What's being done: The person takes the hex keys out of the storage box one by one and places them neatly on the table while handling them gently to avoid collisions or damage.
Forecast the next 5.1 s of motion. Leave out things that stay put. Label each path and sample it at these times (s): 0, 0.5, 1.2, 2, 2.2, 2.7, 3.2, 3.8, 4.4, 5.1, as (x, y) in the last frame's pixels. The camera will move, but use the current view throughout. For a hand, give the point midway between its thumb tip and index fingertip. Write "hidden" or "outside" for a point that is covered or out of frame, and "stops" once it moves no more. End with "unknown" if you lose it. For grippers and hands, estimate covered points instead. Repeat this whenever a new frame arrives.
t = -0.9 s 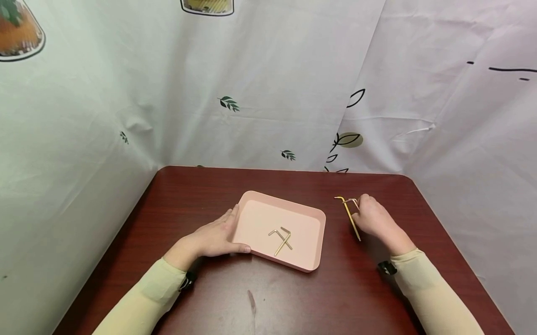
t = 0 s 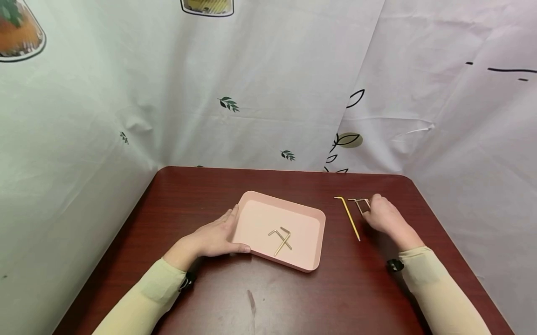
metal hex key: (368, 204) (372, 203) (378, 202) stops
right hand: (370, 213) (375, 212) (380, 209) (386, 209) stops

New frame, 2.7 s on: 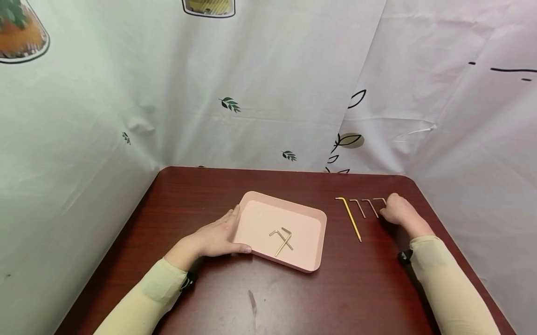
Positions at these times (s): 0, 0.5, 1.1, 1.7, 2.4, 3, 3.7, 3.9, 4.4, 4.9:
right hand: (388, 211) (388, 212) (388, 214) (387, 211) (388, 210) (389, 211) (390, 210) (390, 210) (383, 209) (375, 209)

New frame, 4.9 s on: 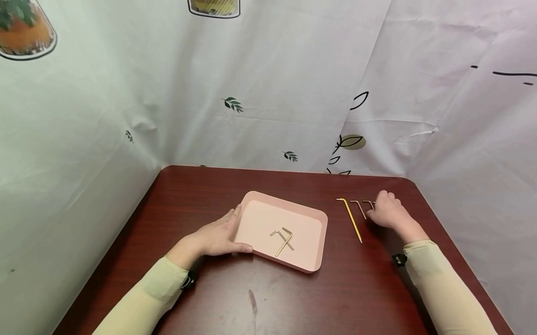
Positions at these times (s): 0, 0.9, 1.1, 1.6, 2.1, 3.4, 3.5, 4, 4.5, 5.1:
right hand: (376, 210) (361, 210) (359, 210) (351, 211) (341, 212) (316, 221) (314, 221) (311, 227) (303, 232) (297, 239)

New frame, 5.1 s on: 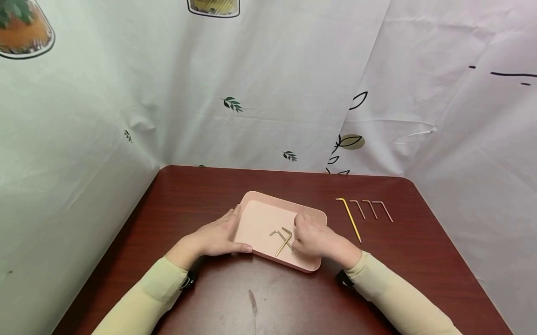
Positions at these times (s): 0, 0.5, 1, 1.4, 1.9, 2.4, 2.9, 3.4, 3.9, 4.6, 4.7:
right hand: (296, 239) (293, 238) (290, 239) (288, 240) (284, 241) (282, 240) (286, 242) (287, 247) (288, 244) stops

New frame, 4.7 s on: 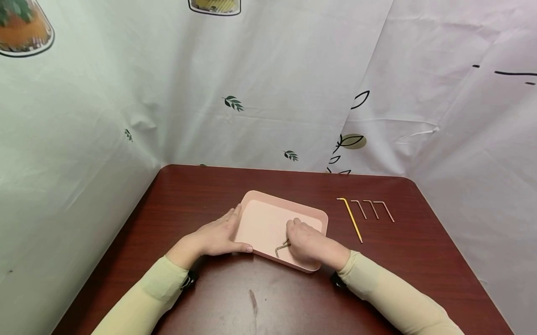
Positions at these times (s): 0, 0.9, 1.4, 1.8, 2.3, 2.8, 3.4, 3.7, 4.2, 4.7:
metal hex key: (287, 242) (287, 240) (287, 239) (288, 237) (290, 233) (296, 228) (300, 226) (304, 224) (311, 222) (317, 221)
right hand: (290, 241) (290, 240) (290, 237) (291, 236) (292, 234) (298, 231) (304, 229) (309, 227) (316, 225) (322, 224)

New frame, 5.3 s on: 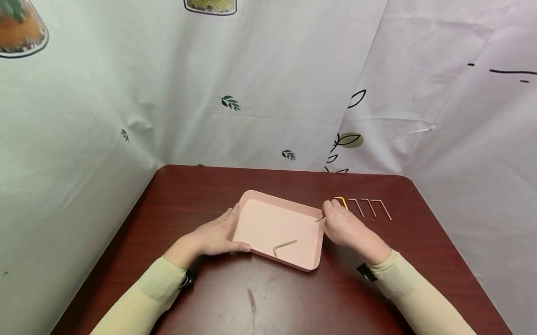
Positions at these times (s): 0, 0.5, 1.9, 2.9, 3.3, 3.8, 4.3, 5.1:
metal hex key: (321, 219) (325, 218) (337, 214) (346, 212) (350, 210) (354, 208) (357, 209) (366, 206)
right hand: (325, 221) (329, 221) (342, 218) (351, 216) (353, 214) (359, 212) (362, 213) (370, 211)

